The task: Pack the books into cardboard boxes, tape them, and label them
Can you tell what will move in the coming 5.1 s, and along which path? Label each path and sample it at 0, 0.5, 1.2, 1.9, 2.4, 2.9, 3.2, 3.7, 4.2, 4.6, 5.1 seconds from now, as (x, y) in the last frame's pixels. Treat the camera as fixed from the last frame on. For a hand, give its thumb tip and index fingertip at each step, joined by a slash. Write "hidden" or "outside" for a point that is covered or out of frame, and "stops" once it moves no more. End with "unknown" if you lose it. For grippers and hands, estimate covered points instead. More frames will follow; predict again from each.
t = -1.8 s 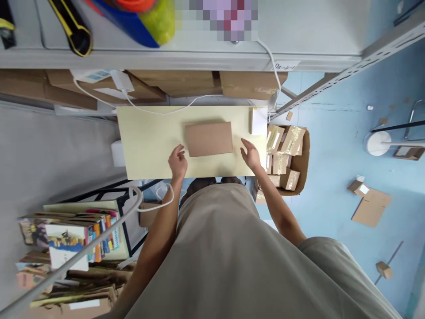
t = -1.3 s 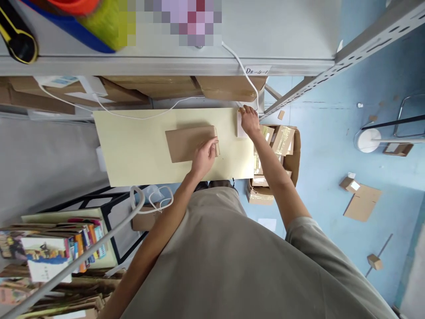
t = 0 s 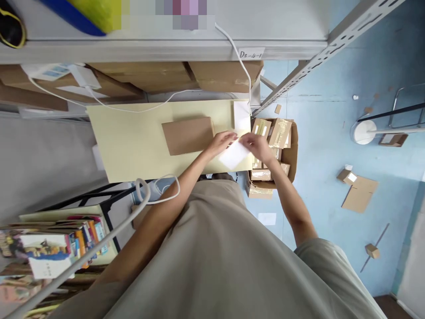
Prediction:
white label with yellow corner: (234, 154) (202, 156) (137, 171) (85, 185) (109, 157) (102, 167) (114, 169) (145, 152) (178, 146) (166, 153) (186, 138)
left hand: (235, 136)/(235, 138) (187, 158)/(190, 159) (127, 178)/(141, 174) (110, 176)/(121, 174) (88, 155)/(94, 158) (72, 135)/(73, 133) (136, 180)/(138, 170) (152, 159)/(153, 160) (168, 152)/(168, 155) (168, 149)/(168, 154) (176, 139)/(175, 142)
right hand: (239, 143)/(238, 145) (212, 135)/(216, 133) (153, 147)/(165, 143) (87, 180)/(114, 178) (136, 161)/(142, 162) (127, 170)/(140, 170) (136, 170)/(144, 172) (163, 160)/(173, 160) (200, 143)/(203, 147) (183, 164)/(184, 168) (205, 136)/(205, 140)

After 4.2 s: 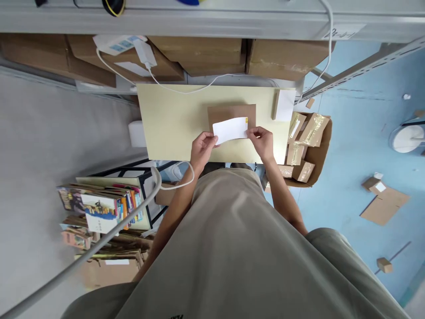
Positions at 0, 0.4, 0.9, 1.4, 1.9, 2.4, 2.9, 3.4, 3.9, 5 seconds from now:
white label with yellow corner: (230, 129) (216, 136) (229, 123) (230, 123) (231, 124) (231, 123) (232, 123) (232, 121) (233, 122) (236, 123)
left hand: (218, 135)/(214, 138) (212, 132)/(209, 137) (216, 124)/(216, 126) (216, 125)/(216, 127) (217, 125)/(217, 127) (217, 124)/(217, 127) (218, 124)/(218, 127) (218, 123)/(217, 127) (219, 124)/(218, 127) (220, 124)/(221, 128)
right hand: (245, 129)/(246, 134) (229, 149)/(228, 153) (245, 123)/(244, 127) (246, 124)/(244, 127) (247, 124)/(244, 127) (248, 125)/(247, 119) (244, 130)/(240, 120) (239, 133)/(233, 124) (237, 134)/(232, 126) (227, 127)/(223, 119)

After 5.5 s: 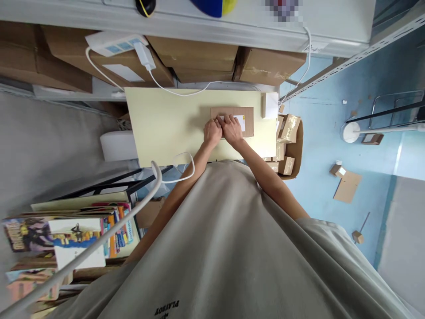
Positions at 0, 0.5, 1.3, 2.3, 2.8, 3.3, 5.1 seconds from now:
small brown cardboard box: (232, 121) (234, 125) (233, 127) (296, 151) (299, 154) (295, 149) (294, 152)
white label with yellow corner: (234, 122) (236, 127) (232, 126) (300, 143) (302, 150) hidden hidden
left hand: (216, 120)/(220, 124) (216, 121)/(219, 126) (213, 144)/(207, 128) (288, 152)/(284, 146) (292, 155)/(292, 151) (298, 155)/(301, 152) (296, 160)/(299, 155)
right hand: (222, 124)/(217, 117) (223, 127)/(220, 118) (246, 145)/(255, 138) (310, 159)/(306, 159) unknown

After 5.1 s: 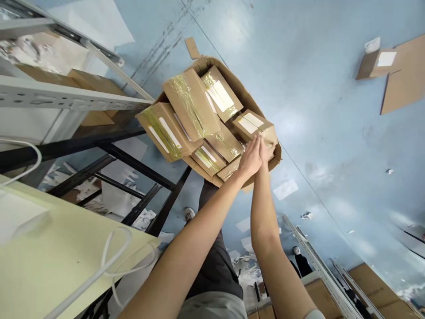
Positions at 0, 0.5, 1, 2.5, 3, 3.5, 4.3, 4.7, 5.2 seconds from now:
left hand: (257, 154)/(262, 136) (210, 206)/(216, 203) outside outside outside outside outside outside outside
right hand: (259, 135)/(272, 141) (239, 166)/(248, 158) outside outside outside outside unknown

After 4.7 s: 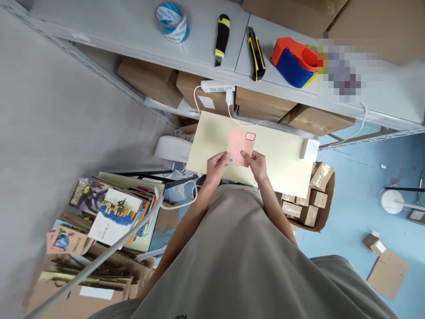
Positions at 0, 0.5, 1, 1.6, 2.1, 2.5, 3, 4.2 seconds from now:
small pink picture book: (240, 148) (242, 142) (234, 146) (244, 147) (245, 141) (241, 150) (242, 143) (233, 141)
left hand: (230, 152)/(231, 155) (242, 159)/(239, 151) (228, 153)/(226, 151) (233, 152)/(232, 153) (241, 156)/(241, 155) (232, 152)/(231, 152) (242, 155)/(241, 156) (222, 143)/(223, 143)

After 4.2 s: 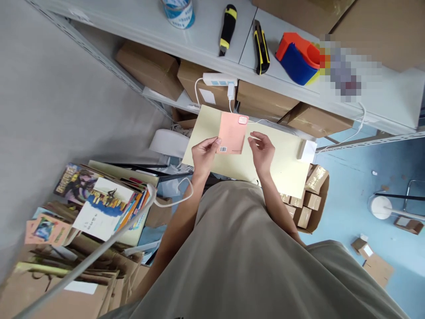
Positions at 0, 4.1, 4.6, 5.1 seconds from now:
small pink picture book: (232, 134) hidden (211, 126) (211, 126)
white foam wrap sheet: hidden (192, 151) (187, 148) (164, 135)
right hand: (247, 137)/(247, 136) (195, 157)/(195, 157) unknown

